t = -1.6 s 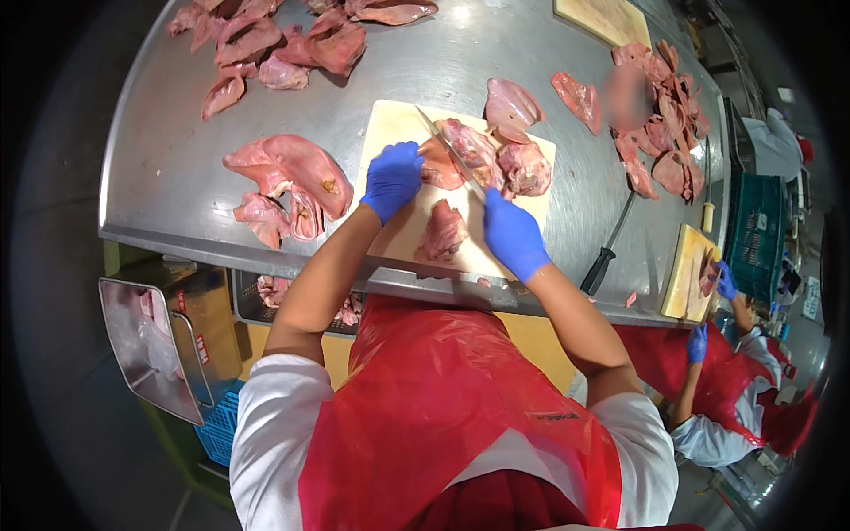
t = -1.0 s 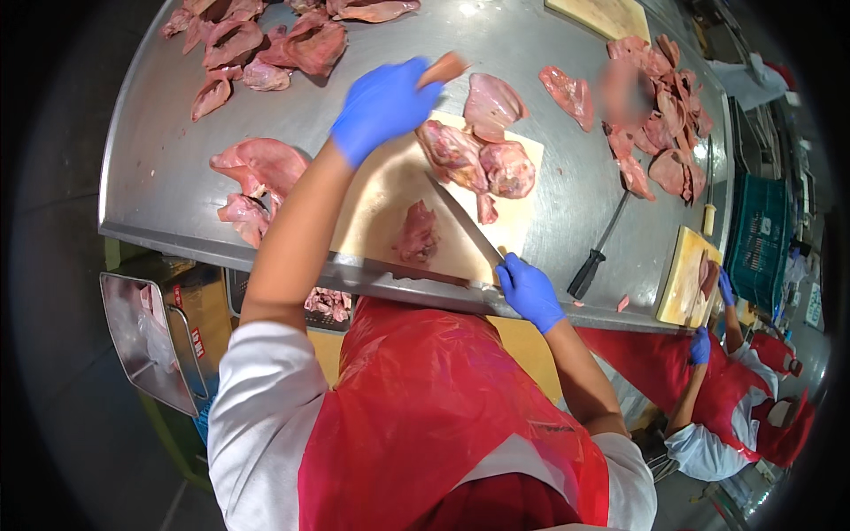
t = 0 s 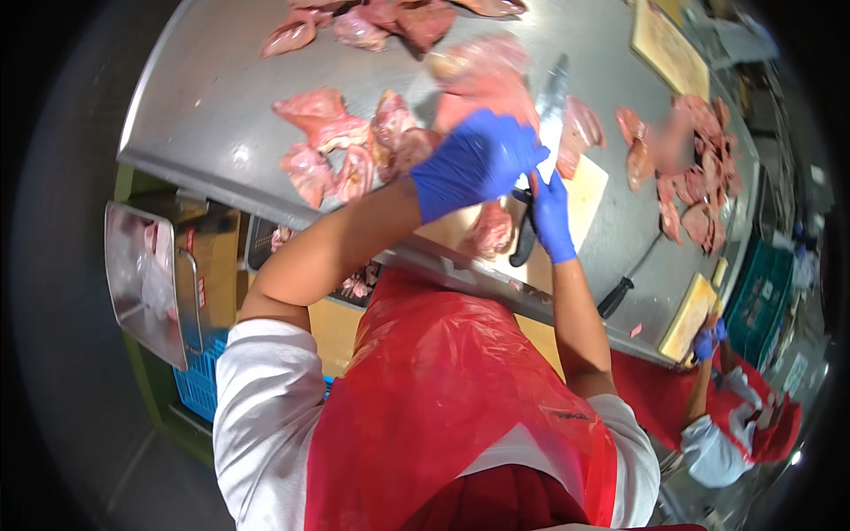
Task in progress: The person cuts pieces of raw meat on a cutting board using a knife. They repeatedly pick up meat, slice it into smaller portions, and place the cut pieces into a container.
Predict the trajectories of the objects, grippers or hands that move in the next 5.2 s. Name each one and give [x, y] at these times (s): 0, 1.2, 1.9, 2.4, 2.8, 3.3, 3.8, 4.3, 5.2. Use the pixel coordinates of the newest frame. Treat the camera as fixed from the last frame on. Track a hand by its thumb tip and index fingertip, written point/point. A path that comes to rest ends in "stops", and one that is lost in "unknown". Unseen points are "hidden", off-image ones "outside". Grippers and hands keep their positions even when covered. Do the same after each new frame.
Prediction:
large black-handled knife: [546, 139] [539, 203] [537, 190] [426, 115] [534, 141] [559, 173] [508, 139] [597, 257] [574, 184]
large pink meat lobe: [481, 90] [505, 128] hidden hidden hidden hidden hidden hidden hidden
small ragged meat scrap: [490, 230] [490, 230] [495, 233] [384, 185] [395, 176] stops
triangular pink meat piece: [319, 117] [319, 117] [319, 117] [311, 113] [378, 62] [512, 163] [521, 164] [574, 73] [600, 119]
left hand: [521, 161]/[537, 152] [503, 116]/[494, 112] [461, 147]/[464, 131] [327, 146]/[327, 125] [371, 85]/[375, 74] [493, 171]/[480, 151] [517, 184]/[513, 176] [575, 99]/[568, 97] [503, 85]/[511, 70]
right hand: [533, 169]/[527, 162] [538, 236]/[546, 227] [527, 229]/[521, 227] [423, 145]/[425, 148] [522, 161]/[517, 156] [559, 219]/[562, 216] [532, 177]/[534, 171] [587, 281]/[584, 288] [559, 205]/[557, 211]

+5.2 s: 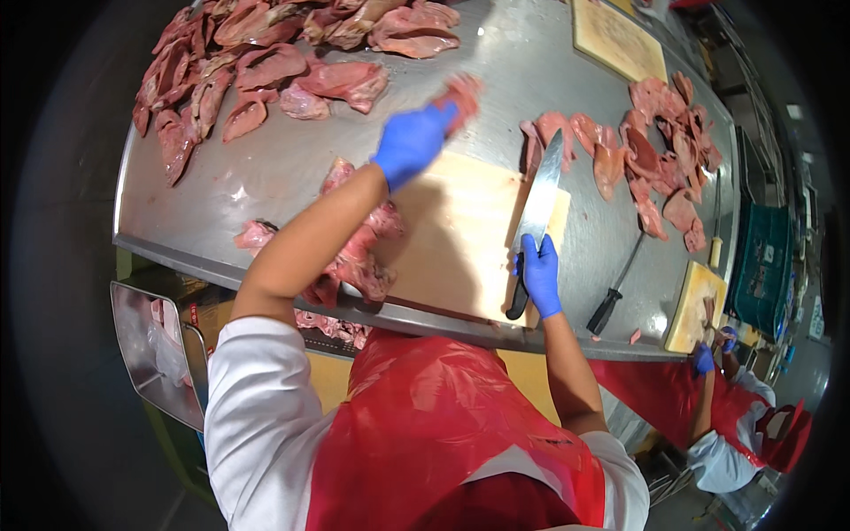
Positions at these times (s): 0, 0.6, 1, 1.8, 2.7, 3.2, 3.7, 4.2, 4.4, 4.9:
large black-handled knife: [537, 210] [521, 208] [486, 196] [503, 261] [546, 210] [573, 236] [497, 193] [478, 176] [521, 266] [547, 229]
oval red meat piece: [458, 101] [476, 197] [468, 195] [446, 132] [511, 99] [511, 99] [511, 99] [511, 99] [511, 99] hidden
long red meat piece: [348, 82] [348, 82] [348, 82] [348, 82] [341, 85] [472, 217] [481, 201] [491, 199] [455, 110] [523, 101]
left hand: [442, 130]/[449, 112] [464, 238]/[455, 202] [474, 225]/[465, 201] [458, 143]/[441, 142] [377, 88]/[356, 73] [518, 204]/[524, 211] [475, 212]/[455, 190] [476, 210]/[466, 198] [476, 121]/[461, 137] [393, 142]/[391, 138]
right hand: [525, 235]/[524, 241] [527, 247]/[531, 239] [501, 242]/[507, 235] [513, 303]/[517, 295] [531, 242]/[530, 245] [552, 262]/[551, 266] [520, 240]/[523, 232] [510, 228]/[513, 218] [542, 310]/[546, 305] [535, 266]/[532, 273]

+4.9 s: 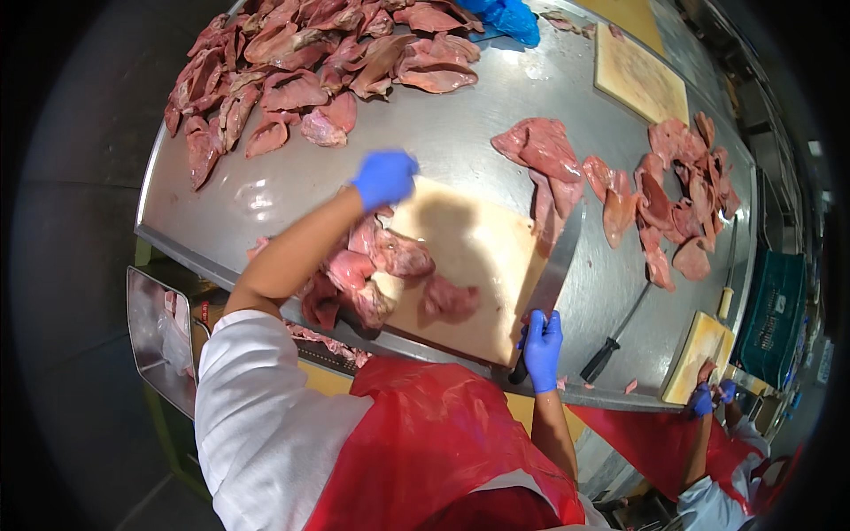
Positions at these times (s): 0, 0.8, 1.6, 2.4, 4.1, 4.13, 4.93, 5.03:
large black-handled knife: [551, 276] [563, 248] [536, 292] [590, 340] [519, 236] [516, 237] [506, 315] [536, 335]
thick meat lobe with gristle: hidden [503, 247] [528, 265] [530, 282] hidden hidden hidden hidden
small pale pink meat piece: [328, 122] [328, 122] [328, 122] [328, 122] [498, 263] [497, 264] [489, 174] [535, 184]
left hand: [408, 180]/[406, 175] [484, 272]/[486, 271] [508, 289]/[504, 280] [555, 269]/[549, 242] [471, 275]/[476, 259] [471, 275]/[475, 261] [489, 182]/[477, 180] [533, 196]/[522, 184]
right hand: [535, 312]/[532, 319] [547, 276]/[545, 273] [530, 336]/[537, 330] [569, 369]/[568, 370] [516, 280]/[523, 276] [515, 281]/[521, 276] [512, 350]/[518, 342] [531, 369]/[533, 365]

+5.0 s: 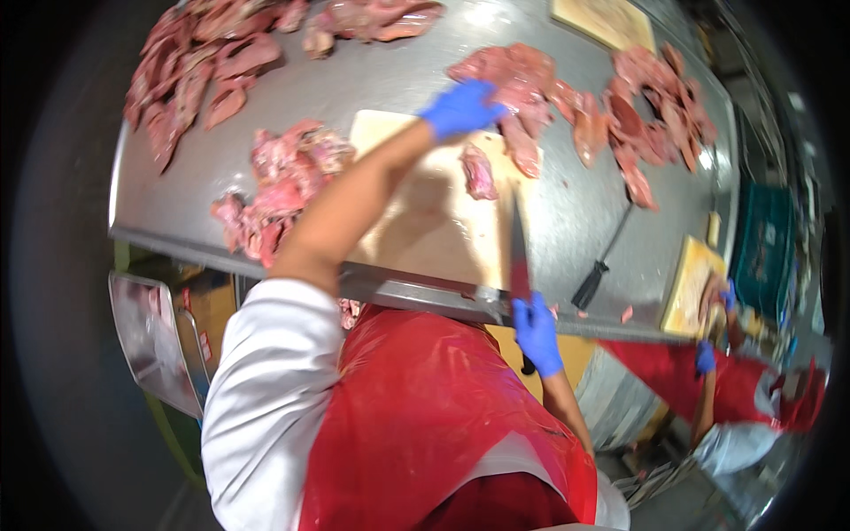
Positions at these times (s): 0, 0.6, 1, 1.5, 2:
large black-handled knife: [519, 263] [489, 140] [550, 195] [555, 224] [493, 161]
meat lobe with fatty end: [332, 27] [332, 27] [374, 34] [470, 193] [458, 197]
left hand: [503, 117]/[491, 110] [371, 81]/[363, 67] [375, 41]/[366, 30] [483, 229]/[494, 194] [436, 196]/[430, 177]
right hand: [517, 299]/[520, 296] [476, 169]/[475, 171] [527, 222]/[525, 225] [533, 243]/[531, 243] [493, 202]/[502, 204]

